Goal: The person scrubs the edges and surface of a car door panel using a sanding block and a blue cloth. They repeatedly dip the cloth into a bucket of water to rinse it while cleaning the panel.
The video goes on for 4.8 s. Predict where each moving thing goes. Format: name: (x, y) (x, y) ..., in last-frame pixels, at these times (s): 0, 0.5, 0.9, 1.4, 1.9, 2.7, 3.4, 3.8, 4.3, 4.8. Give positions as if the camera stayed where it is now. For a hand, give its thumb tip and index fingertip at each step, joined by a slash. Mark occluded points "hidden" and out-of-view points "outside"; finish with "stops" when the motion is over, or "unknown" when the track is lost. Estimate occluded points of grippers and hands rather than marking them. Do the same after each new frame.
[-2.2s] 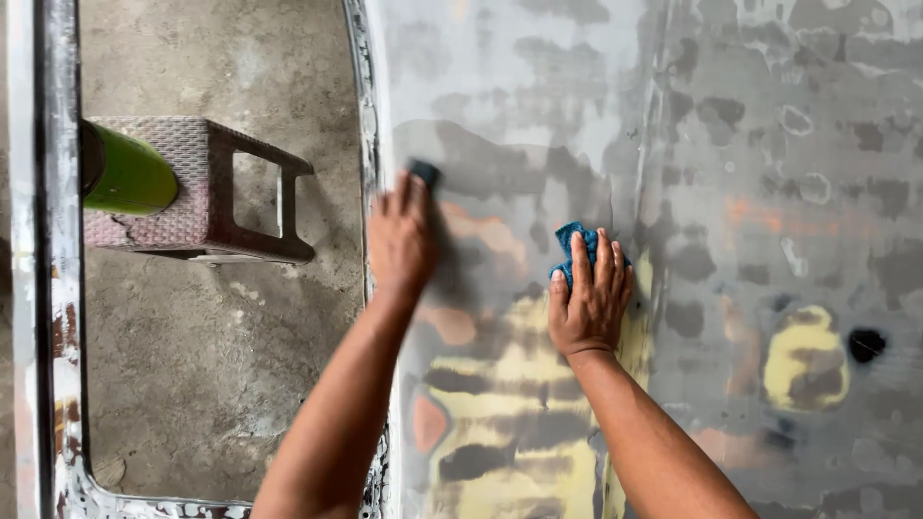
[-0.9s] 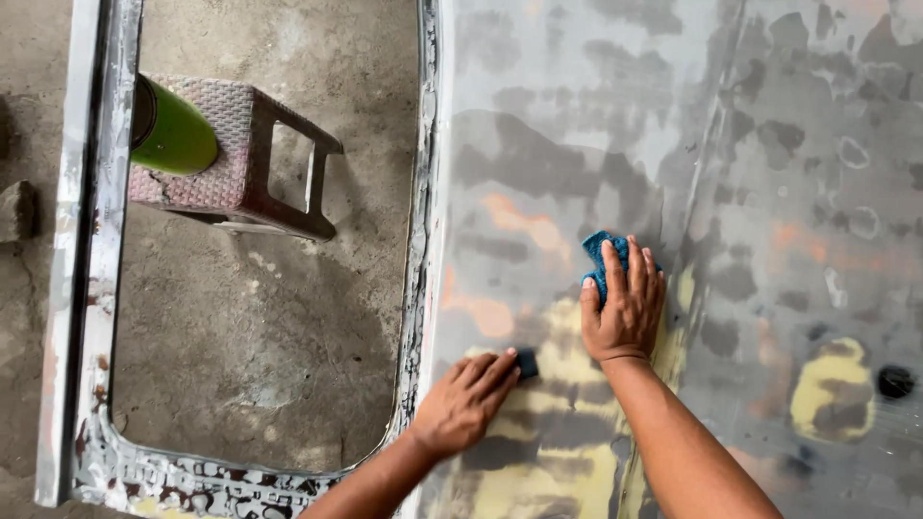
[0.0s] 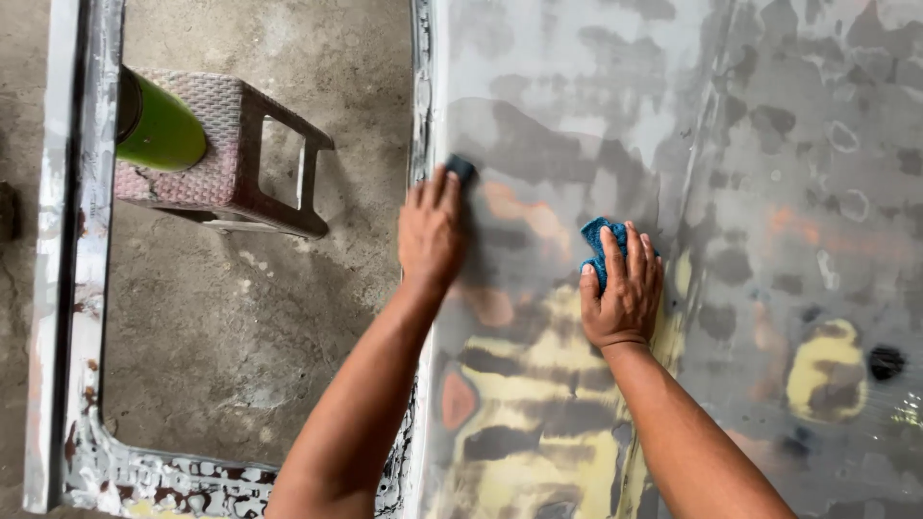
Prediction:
dark sanding block: (459, 173) (506, 170) (570, 343) (527, 304) (663, 240) (695, 290) (649, 181) (674, 347) (676, 375) (673, 373)
blue cloth: (603, 242) (612, 240) (629, 241) (613, 197) (752, 300) (763, 302) (737, 311) (734, 306) stops
left hand: (449, 227)/(461, 186) (483, 222)/(504, 181) (529, 363)/(554, 329) (500, 344)/(518, 303) (633, 287)/(647, 245) (655, 318)/(682, 291) (627, 229)/(644, 192) (636, 357)/(662, 332) (646, 382)/(668, 358) (645, 367)/(667, 347)
right hand: (590, 268)/(608, 227) (595, 266)/(617, 225) (608, 260)/(641, 228) (593, 232)/(607, 188) (728, 323)/(761, 290) (736, 324)/(764, 290) (720, 335)/(738, 295) (718, 330)/(738, 290) stops

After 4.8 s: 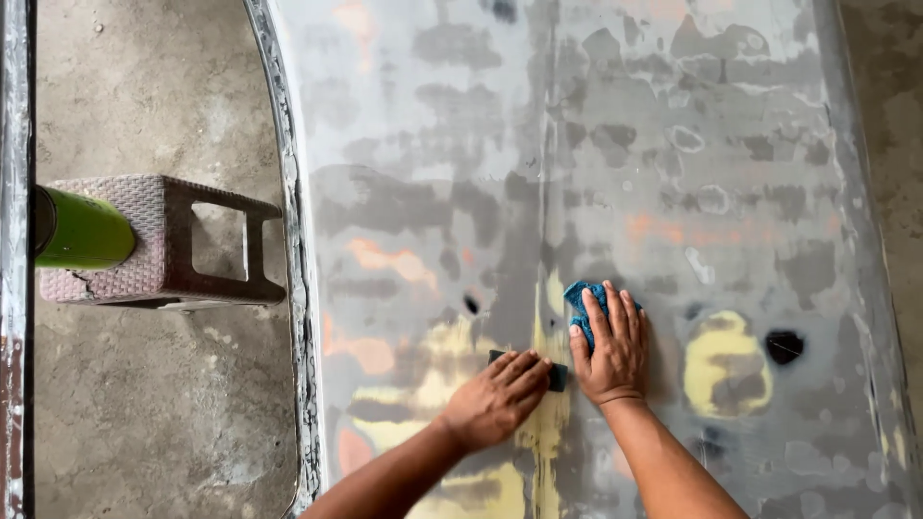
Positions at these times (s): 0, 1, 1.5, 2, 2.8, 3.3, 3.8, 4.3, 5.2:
dark sanding block: (545, 375) (403, 349) (388, 301) (393, 360) (355, 184) (364, 195) (407, 246) (451, 365) (426, 380)
blue cloth: (587, 304) (408, 190) (495, 275) (488, 266) (487, 266) (491, 270) (489, 273) (496, 277) (370, 370)
left hand: (520, 372)/(538, 351) (378, 389)/(388, 351) (364, 337)/(378, 302) (368, 380)/(383, 352) (366, 232)/(372, 208) (360, 239)/(367, 204) (391, 291)/(403, 255) (451, 422)/(444, 371) (399, 387)/(367, 352)
right hand: (576, 326)/(589, 288) (402, 229)/(401, 192) (479, 296)/(490, 260) (475, 289)/(490, 253) (475, 289)/(490, 253) (479, 291)/(493, 255) (476, 296)/(489, 259) (488, 298)/(496, 267) (443, 419)/(437, 393)

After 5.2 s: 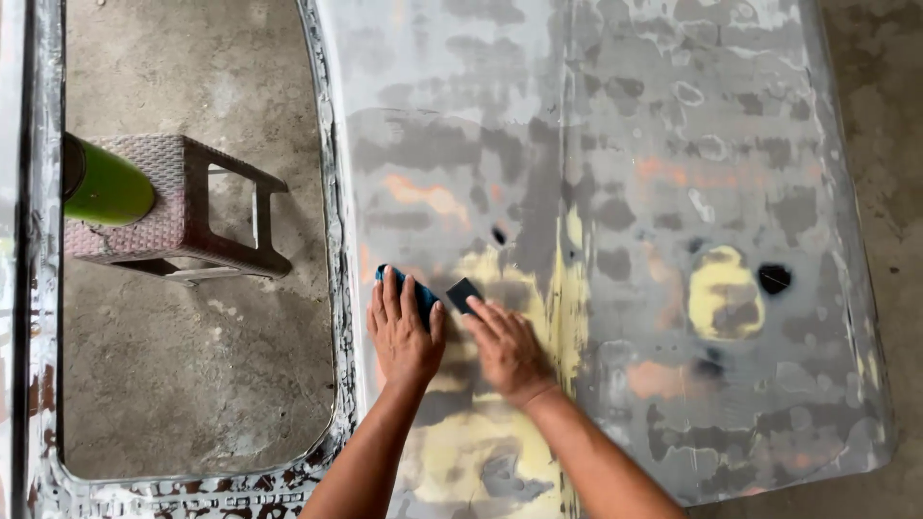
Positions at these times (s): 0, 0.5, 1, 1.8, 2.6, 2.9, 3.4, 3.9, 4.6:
dark sanding block: (464, 297) (480, 249) (497, 240) (515, 197) (678, 152) (493, 239) (565, 245) (638, 262) (747, 232)
blue cloth: (411, 293) (441, 207) (432, 201) (431, 197) (433, 200) (440, 200) (448, 197) (566, 287) (716, 224)
left hand: (439, 307)/(408, 277) (459, 222)/(437, 191) (456, 220)/(434, 190) (456, 219)/(435, 189) (455, 218)/(436, 187) (457, 217)/(437, 185) (464, 218)/(442, 181) (582, 322)/(571, 281) (737, 264)/(729, 228)
right hand: (483, 331)/(476, 307) (513, 260)/(499, 243) (532, 244)/(514, 229) (539, 215)/(529, 205) (654, 177)/(661, 157) (520, 257)/(506, 245) (580, 276)/(577, 253) (652, 296)/(650, 272) (742, 254)/(749, 234)

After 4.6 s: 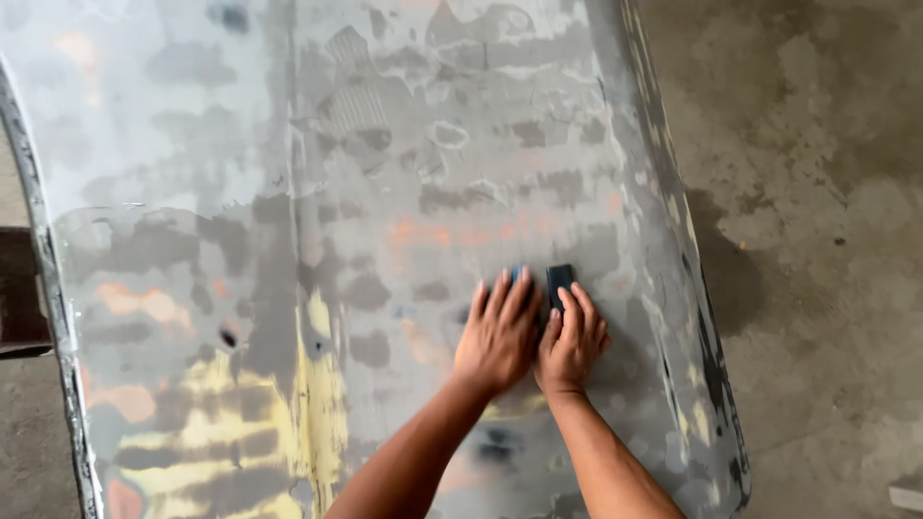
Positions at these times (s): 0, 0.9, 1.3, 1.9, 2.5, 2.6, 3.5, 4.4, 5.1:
dark sanding block: (561, 285) (575, 279) (366, 316) (367, 237) (338, 250) (369, 236) (366, 205) (359, 332) (412, 425)
blue cloth: (516, 280) (288, 291) (290, 291) (297, 288) (295, 285) (296, 285) (290, 282) (285, 283) (362, 428)
left hand: (537, 329)/(531, 284) (318, 311)/(290, 276) (312, 306)/(282, 272) (318, 302)/(287, 270) (320, 301)/(289, 269) (319, 300)/(289, 268) (316, 300)/(287, 268) (311, 303)/(284, 268) (386, 470)/(373, 423)
right hand: (555, 311)/(562, 289) (567, 307)/(574, 285) (403, 328)/(399, 306) (396, 259)/(391, 237) (375, 266)/(360, 245) (408, 257)/(397, 234) (384, 238)/(378, 220) (392, 331)/(369, 327) (434, 447)/(414, 429)

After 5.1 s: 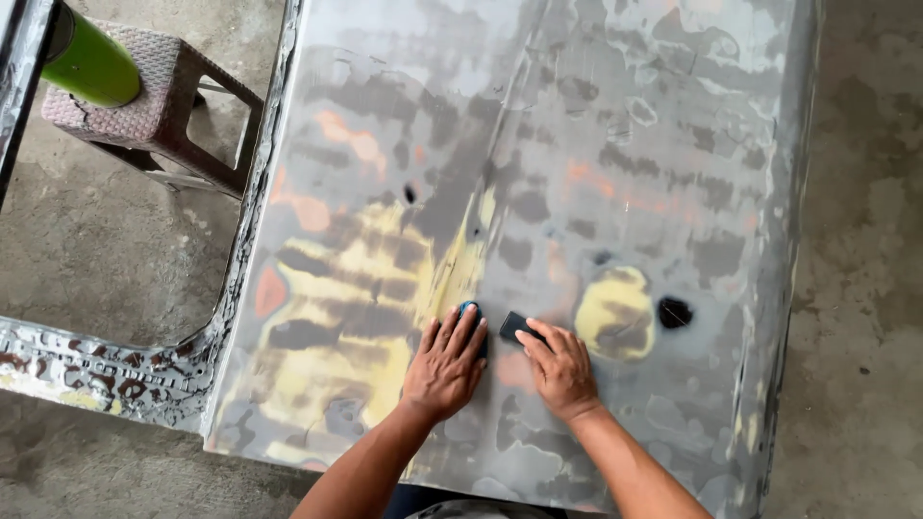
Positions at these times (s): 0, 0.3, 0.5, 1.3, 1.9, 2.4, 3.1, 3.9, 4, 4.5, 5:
dark sanding block: (516, 329) (518, 318) (544, 291) (525, 256) (571, 192) (594, 185) (595, 193) (503, 378) (499, 391) (501, 431) outside
blue cloth: (470, 320) (466, 324) (503, 313) (419, 356) (448, 321) (517, 296) (474, 319) (481, 398) (485, 404) (480, 436) outside
left hand: (482, 361)/(481, 318) (485, 365)/(478, 322) (521, 347)/(502, 307) (447, 373)/(420, 339) (484, 345)/(464, 314) (539, 324)/(533, 288) (499, 354)/(497, 318) (496, 398)/(474, 375) (494, 409)/(478, 380) (454, 450)/(483, 427) outside
right hand: (530, 352)/(519, 331) (536, 342)/(524, 321) (560, 314)/(550, 295) (533, 280)/(521, 263) (567, 222)/(561, 202) (599, 207)/(597, 187) (595, 213)/(594, 192) (505, 381)/(496, 364) (500, 394)/(492, 375) (501, 436)/(489, 413) outside

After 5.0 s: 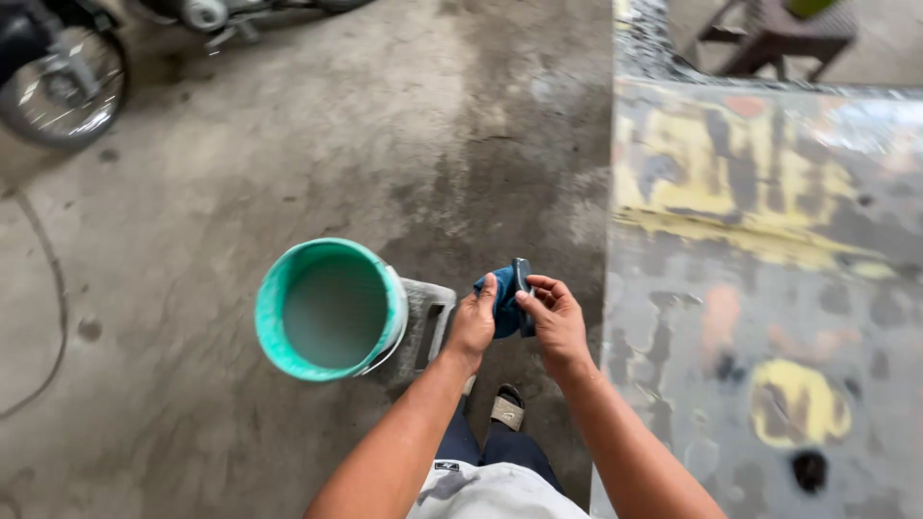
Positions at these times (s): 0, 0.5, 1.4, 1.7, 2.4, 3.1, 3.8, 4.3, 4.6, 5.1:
dark sanding block: (524, 296) (402, 300) (410, 307) (409, 317) (391, 297) (385, 307) (354, 305) (358, 305) (371, 313) (536, 347)
blue cloth: (502, 300) (384, 313) (381, 323) (384, 336) (373, 317) (347, 309) (326, 311) (330, 299) (342, 309) (521, 330)
left hand: (491, 278)/(513, 288) (370, 312)/(376, 300) (378, 333)/(367, 319) (379, 345)/(375, 339) (366, 337)/(356, 308) (330, 299)/(346, 295) (325, 291)/(330, 295) (332, 280)/(339, 293) (342, 287)/(347, 293) (528, 320)/(532, 307)
right hand: (523, 294)/(530, 278) (399, 307)/(402, 287) (402, 312)/(423, 288) (396, 325)/(419, 308) (384, 310)/(398, 282) (375, 306)/(387, 286) (344, 308)/(356, 285) (352, 301)/(356, 285) (367, 310)/(375, 292) (537, 343)/(555, 328)

